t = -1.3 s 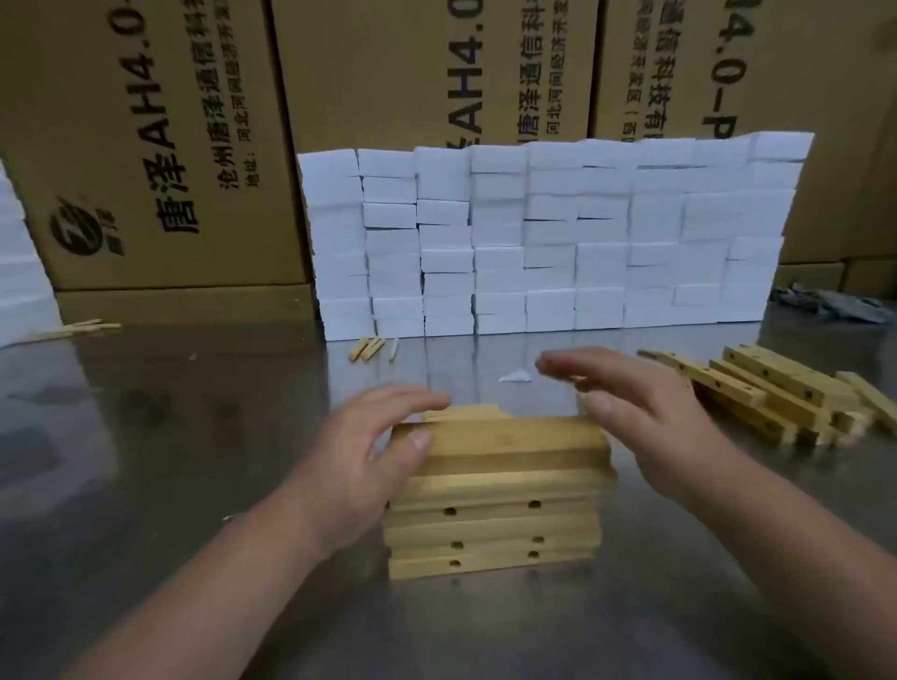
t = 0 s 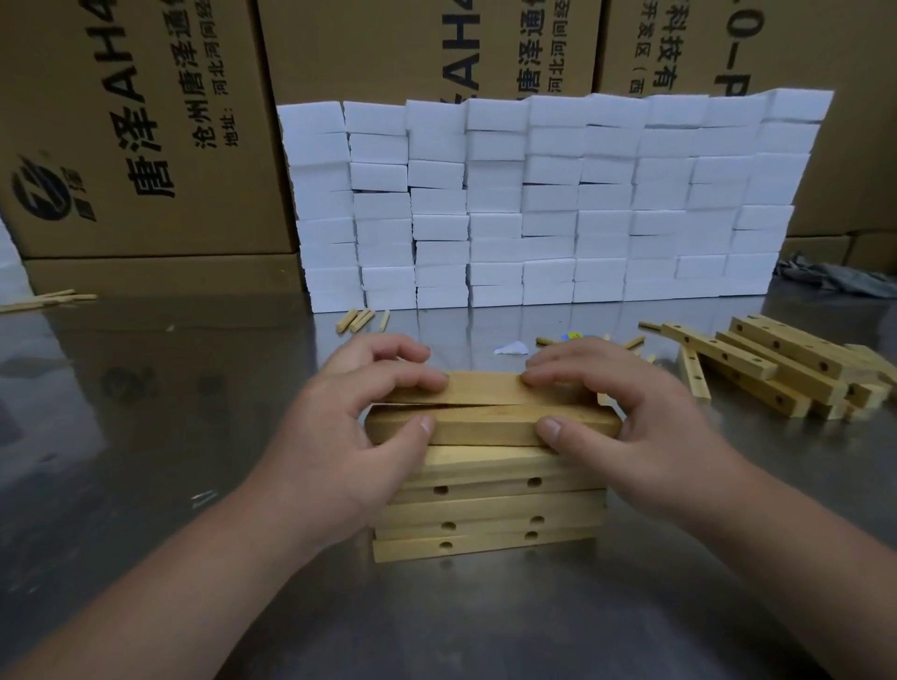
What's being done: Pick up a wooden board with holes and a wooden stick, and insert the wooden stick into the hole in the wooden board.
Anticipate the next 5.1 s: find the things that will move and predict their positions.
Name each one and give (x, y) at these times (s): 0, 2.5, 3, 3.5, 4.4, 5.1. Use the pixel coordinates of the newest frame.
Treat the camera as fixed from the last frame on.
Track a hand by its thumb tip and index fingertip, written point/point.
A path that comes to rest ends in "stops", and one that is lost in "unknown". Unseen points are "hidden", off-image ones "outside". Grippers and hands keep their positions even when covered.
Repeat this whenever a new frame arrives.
wooden bar with holes: (488, 388) (538, 315) (536, 317) (546, 309) (559, 280) (584, 272)
round wooden stick: hidden hidden hidden (421, 379) (467, 344) (541, 386)
right hand: (539, 423)/(514, 382) (564, 336)/(560, 302) (562, 335)/(551, 299) (571, 326)/(566, 299) (594, 314)/(553, 292) (607, 315)/(572, 280)

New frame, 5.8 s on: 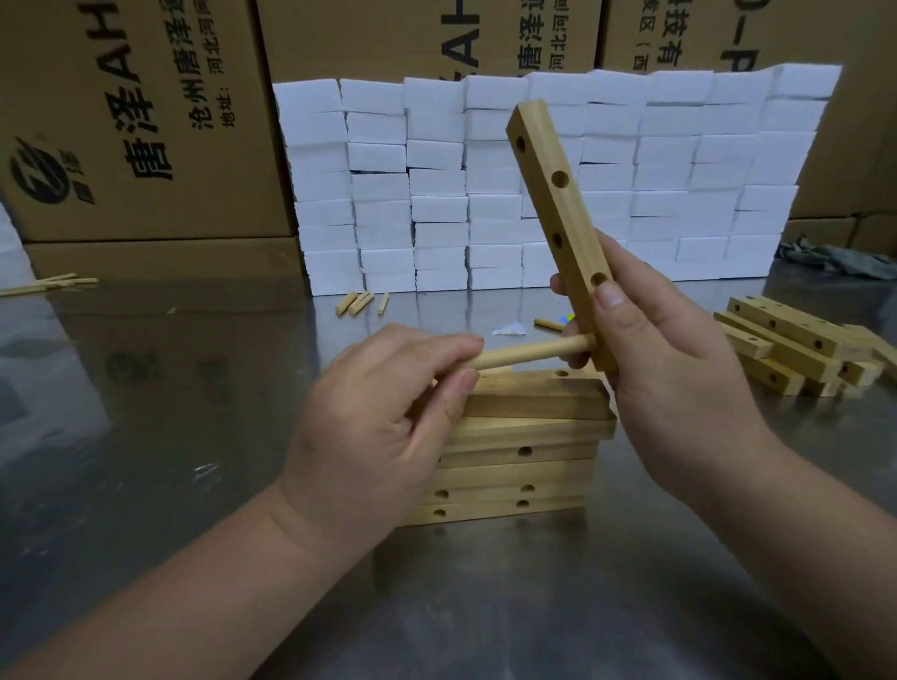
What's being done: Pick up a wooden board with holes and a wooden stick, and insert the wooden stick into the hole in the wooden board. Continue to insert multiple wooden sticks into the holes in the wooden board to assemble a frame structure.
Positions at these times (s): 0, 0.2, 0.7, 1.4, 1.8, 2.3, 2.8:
wooden bar with holes: (565, 236) (550, 242) (558, 234) (557, 227) (564, 211) (581, 210) (641, 221)
round wooden stick: (521, 355) (514, 364) (524, 359) (526, 365) (523, 359) (515, 352) (551, 293)
left hand: (467, 356)/(475, 331) (487, 366)/(492, 329) (489, 359)/(501, 329) (491, 349)/(489, 385) (494, 339)/(483, 389) (488, 346)/(490, 356) (347, 266)/(402, 271)
right hand: (587, 279)/(572, 213) (582, 299)/(560, 214) (592, 291)/(576, 207) (597, 325)/(540, 220) (582, 325)/(544, 205) (578, 310)/(565, 206) (647, 263)/(595, 231)

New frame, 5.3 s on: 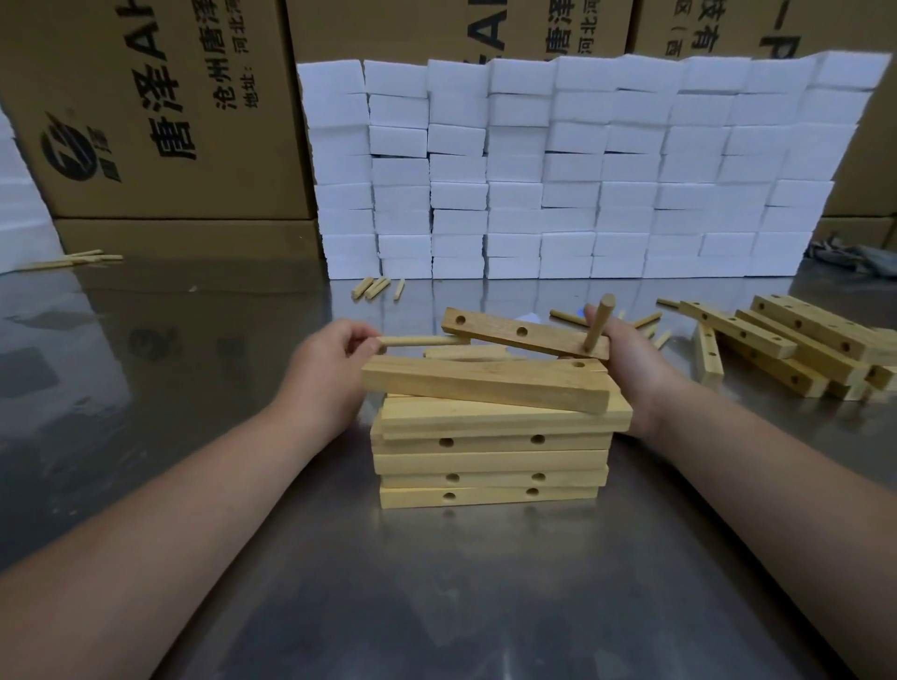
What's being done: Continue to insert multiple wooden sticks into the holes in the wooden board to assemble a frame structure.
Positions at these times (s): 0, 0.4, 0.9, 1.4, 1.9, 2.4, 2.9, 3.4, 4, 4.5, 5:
wooden bar with holes: (526, 335) (524, 339) (528, 341) (529, 344) (516, 346) (517, 349) (524, 347) (532, 322) (536, 306) (531, 317) (528, 320)
round wooden stick: (598, 324) (577, 319) (573, 318) (568, 324) (551, 331) (553, 311) (564, 310) (561, 304) (531, 300) (538, 300) (597, 270)
round wooden stick: (422, 341) (429, 307) (489, 317) (486, 316) (468, 311) (472, 311) (489, 305) (487, 295) (472, 275) (483, 290) (519, 270)
left hand: (378, 341)/(391, 341) (374, 293)/(386, 286) (455, 296)/(459, 296) (465, 297)/(471, 284) (452, 299)/(463, 293) (462, 304)/(477, 300) (490, 297)/(501, 290) (499, 300)/(503, 292) (495, 279)/(492, 285) (501, 286)/(490, 298) (483, 327)/(496, 290)
right hand: (577, 305)/(554, 343) (573, 314)/(545, 339) (570, 325)/(559, 348) (568, 333)/(540, 343) (558, 336)/(549, 349) (555, 332)/(550, 347) (559, 331)/(567, 343) (560, 306)/(579, 325) (548, 294)/(519, 297) (552, 305)/(567, 318) (568, 318)/(587, 323)

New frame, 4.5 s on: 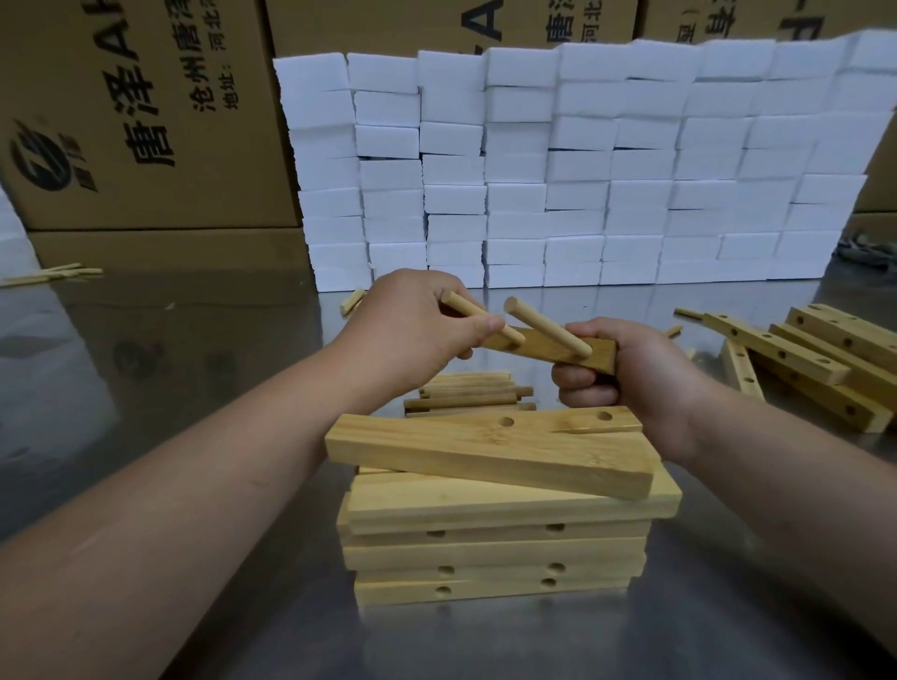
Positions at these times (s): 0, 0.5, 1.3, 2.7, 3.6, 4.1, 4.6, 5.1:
wooden bar with holes: (540, 346) (536, 349) (522, 347) (523, 361) (520, 368) (522, 375) stops
round wooden stick: (548, 327) (618, 290) (588, 283) (592, 301) (587, 299) stops
round wooden stick: (482, 317) (525, 290) (514, 289) (523, 303) (517, 307) stops
round wooden stick: hidden hidden hidden (448, 389) (435, 315) (445, 319) stops
left hand: (503, 312)/(490, 327) (483, 358)/(497, 312) (420, 353)/(440, 349) (405, 377)/(412, 380) (407, 260)/(426, 257) (441, 285)/(453, 258) (442, 290)/(457, 240) (447, 289)/(462, 242)
right hand: (564, 331)/(584, 350) (583, 346)/(607, 354) (565, 344)/(565, 336) (567, 356)/(554, 358) (565, 352)/(551, 351) (569, 354)/(551, 353) (574, 347)/(551, 355) (586, 341)/(553, 354)

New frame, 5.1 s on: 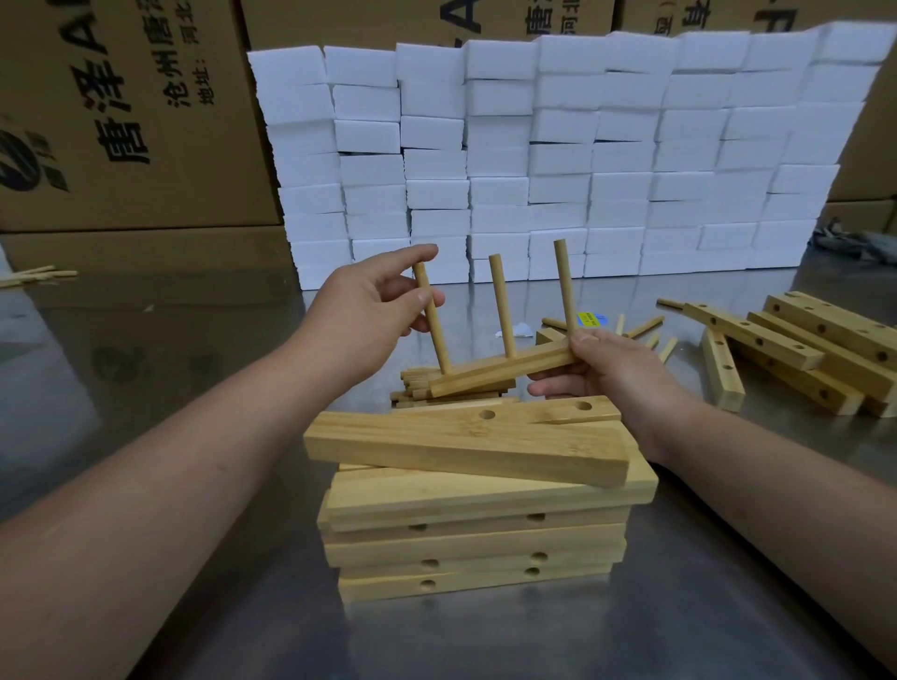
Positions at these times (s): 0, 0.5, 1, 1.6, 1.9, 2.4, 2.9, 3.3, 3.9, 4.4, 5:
round wooden stick: (433, 317) (436, 326) (435, 336) (434, 317) (432, 309) (427, 336) (424, 351) (429, 327) (434, 311) (446, 319) (445, 319)
left hand: (429, 284)/(442, 236) (443, 296)/(456, 264) (449, 307)/(448, 295) (443, 289)/(438, 292) (448, 295)/(451, 310) (422, 323)/(441, 315) (423, 345)/(429, 346) (437, 308)/(434, 288) (443, 311)/(454, 330) (455, 330)/(449, 347) (457, 328)/(442, 346)

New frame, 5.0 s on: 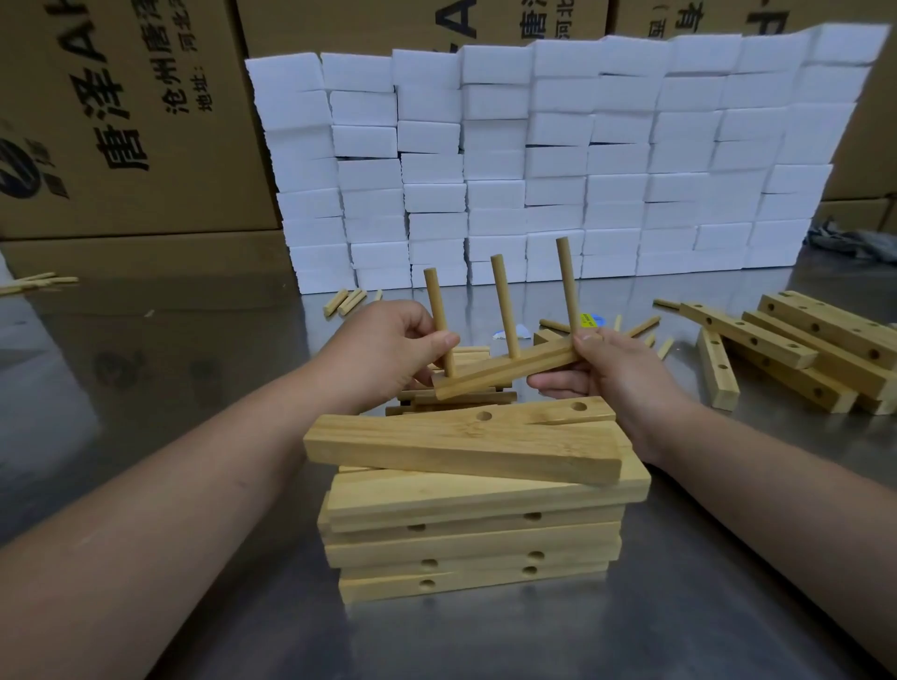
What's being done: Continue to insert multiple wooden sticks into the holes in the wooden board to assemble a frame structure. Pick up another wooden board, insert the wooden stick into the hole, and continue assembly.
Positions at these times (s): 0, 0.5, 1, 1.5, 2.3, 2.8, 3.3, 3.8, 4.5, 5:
wooden bar with holes: (514, 369) (513, 350) (503, 348) (499, 330) (438, 329) (437, 325) (447, 323) stops
round wooden stick: (569, 286) (580, 281) (569, 280) (566, 276) (476, 292) stops
round wooden stick: (506, 306) (513, 290) (501, 290) (498, 274) (432, 292) stops
round wooden stick: (442, 322) (447, 294) (434, 294) (434, 269) (390, 291) stops
round wooden stick: hidden hidden hidden (450, 351) (450, 351) (450, 351) (459, 351) (458, 346) (505, 357) (513, 340)
wooden bar: (462, 449) (462, 449) (462, 449) (462, 449) (462, 449) (462, 449) (462, 449) (462, 449) (462, 449) (534, 452)
left hand: (454, 331)/(440, 349) (447, 357)/(442, 338) (436, 348)/(435, 337) (435, 325)/(426, 307) (391, 326)/(386, 322) (385, 314)/(377, 310) (449, 350)/(451, 352) (446, 349)/(450, 354) (484, 350)/(498, 351) (579, 513)/(548, 427)
right hand: (570, 328)/(543, 343) (572, 323)/(540, 335) (566, 324)/(537, 334) (571, 318)/(552, 323) (570, 321)/(547, 329) (564, 322)/(539, 335) (564, 324)/(534, 338) (563, 326)/(535, 340) (526, 364)/(515, 358) (546, 354)/(536, 354)

